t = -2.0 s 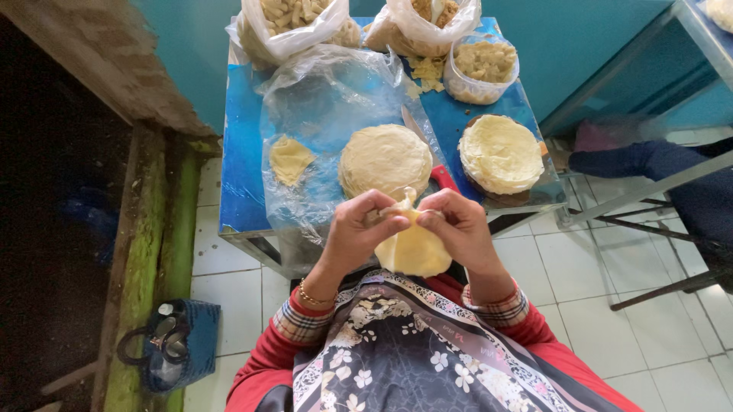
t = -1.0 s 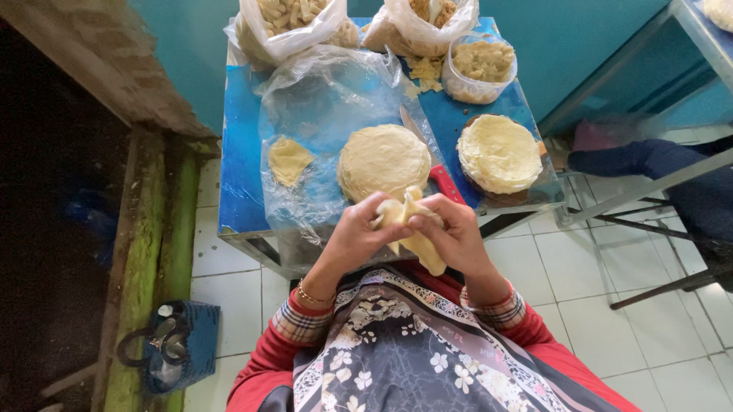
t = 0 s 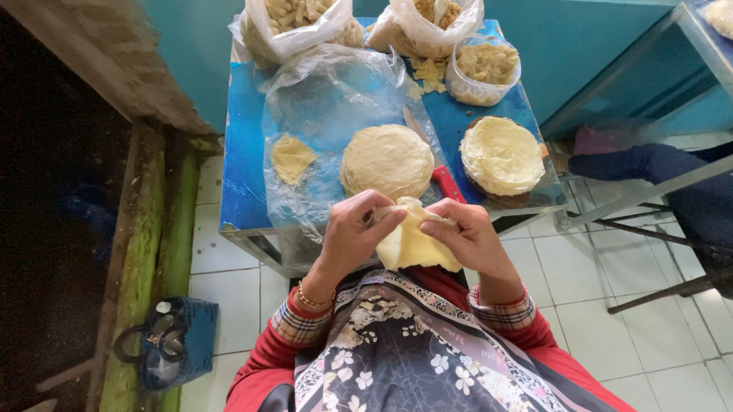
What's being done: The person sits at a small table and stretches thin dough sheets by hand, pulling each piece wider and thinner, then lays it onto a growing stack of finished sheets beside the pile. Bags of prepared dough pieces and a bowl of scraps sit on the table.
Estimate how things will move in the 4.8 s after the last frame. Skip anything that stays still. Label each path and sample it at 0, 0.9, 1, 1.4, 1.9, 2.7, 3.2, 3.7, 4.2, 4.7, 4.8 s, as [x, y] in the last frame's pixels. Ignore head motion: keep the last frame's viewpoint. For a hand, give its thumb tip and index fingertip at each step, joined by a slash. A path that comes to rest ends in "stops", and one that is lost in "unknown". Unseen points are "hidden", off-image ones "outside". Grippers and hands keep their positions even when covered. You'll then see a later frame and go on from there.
thin pale dough sheet: [392, 238] [386, 234] [381, 234] [366, 220] [354, 204] [359, 202] [426, 217] [485, 151] [496, 152] stops
round yellow dough sheet: [421, 239] [432, 236] [431, 234] [435, 218] [442, 205] [411, 155] [396, 168] stops
left hand: [400, 215]/[389, 212] [404, 228]/[397, 220] [394, 224]/[388, 218] [364, 206]/[362, 200] [339, 194]/[337, 185] [349, 173]/[357, 172] [396, 189]/[424, 189] [419, 212]/[422, 185] [400, 213]/[407, 203] [380, 198]/[384, 188] [375, 189]/[373, 170]
right hand: [425, 228]/[423, 221] [423, 224]/[426, 215] [429, 218]/[432, 211] [443, 206]/[448, 201] [472, 190]/[472, 177] [424, 117]/[421, 125] [459, 186]/[437, 187] [500, 120]/[501, 121] [525, 128]/[529, 129] [528, 131]/[540, 121] [517, 130]/[527, 118]

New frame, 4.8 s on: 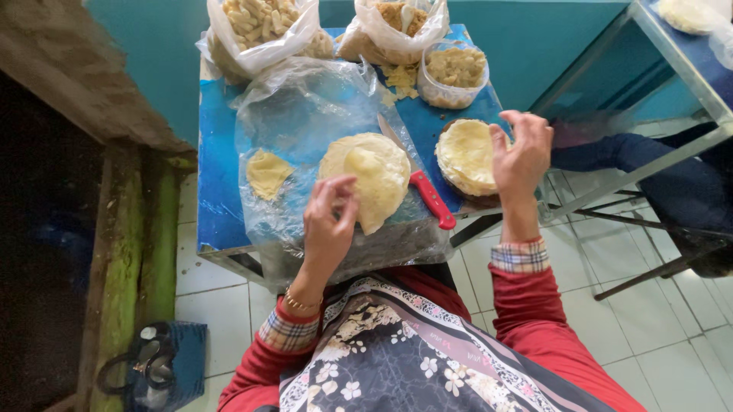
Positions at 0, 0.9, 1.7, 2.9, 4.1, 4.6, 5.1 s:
thin pale dough sheet: hidden hidden hidden [360, 191] [316, 193] [333, 212] [381, 201]
round yellow dough sheet: [376, 181] [382, 198] [398, 225] [378, 189] [418, 166] [374, 171] [366, 173]
left hand: [355, 197]/[352, 179] [371, 202]/[367, 175] [383, 214]/[370, 203] [355, 200]/[355, 194] [278, 181]/[287, 190] [323, 182]/[321, 197] [367, 192]/[366, 177]
right hand: [490, 130]/[499, 118] [401, 185]/[397, 173] [416, 197]/[417, 193] [390, 179]/[393, 176] [454, 136]/[446, 147] [391, 128]/[398, 119] [381, 226]/[385, 207]

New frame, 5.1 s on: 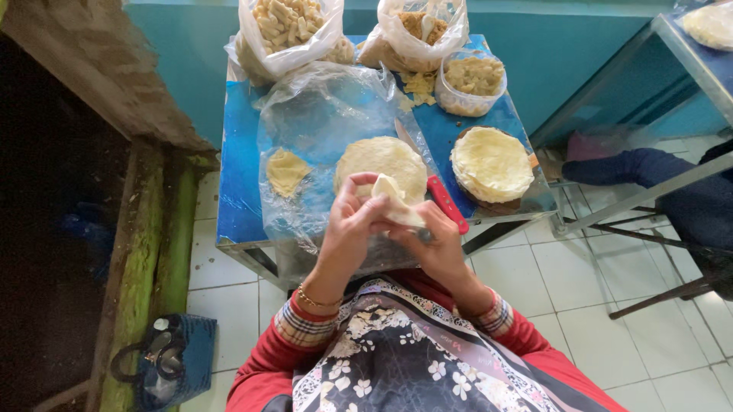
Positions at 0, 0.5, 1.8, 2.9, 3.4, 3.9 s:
thin pale dough sheet: [395, 203] [417, 241] [484, 159] [491, 162] stops
left hand: [381, 194]/[381, 180] [399, 229]/[411, 219] [368, 213]/[373, 217] [367, 213]/[372, 216] [342, 198]/[345, 198] [376, 222]/[380, 223]
right hand: [393, 229]/[398, 210] [432, 202]/[417, 205] [488, 173]/[484, 163] [523, 200]/[516, 181] [403, 221]/[404, 207] [412, 199]/[413, 193]

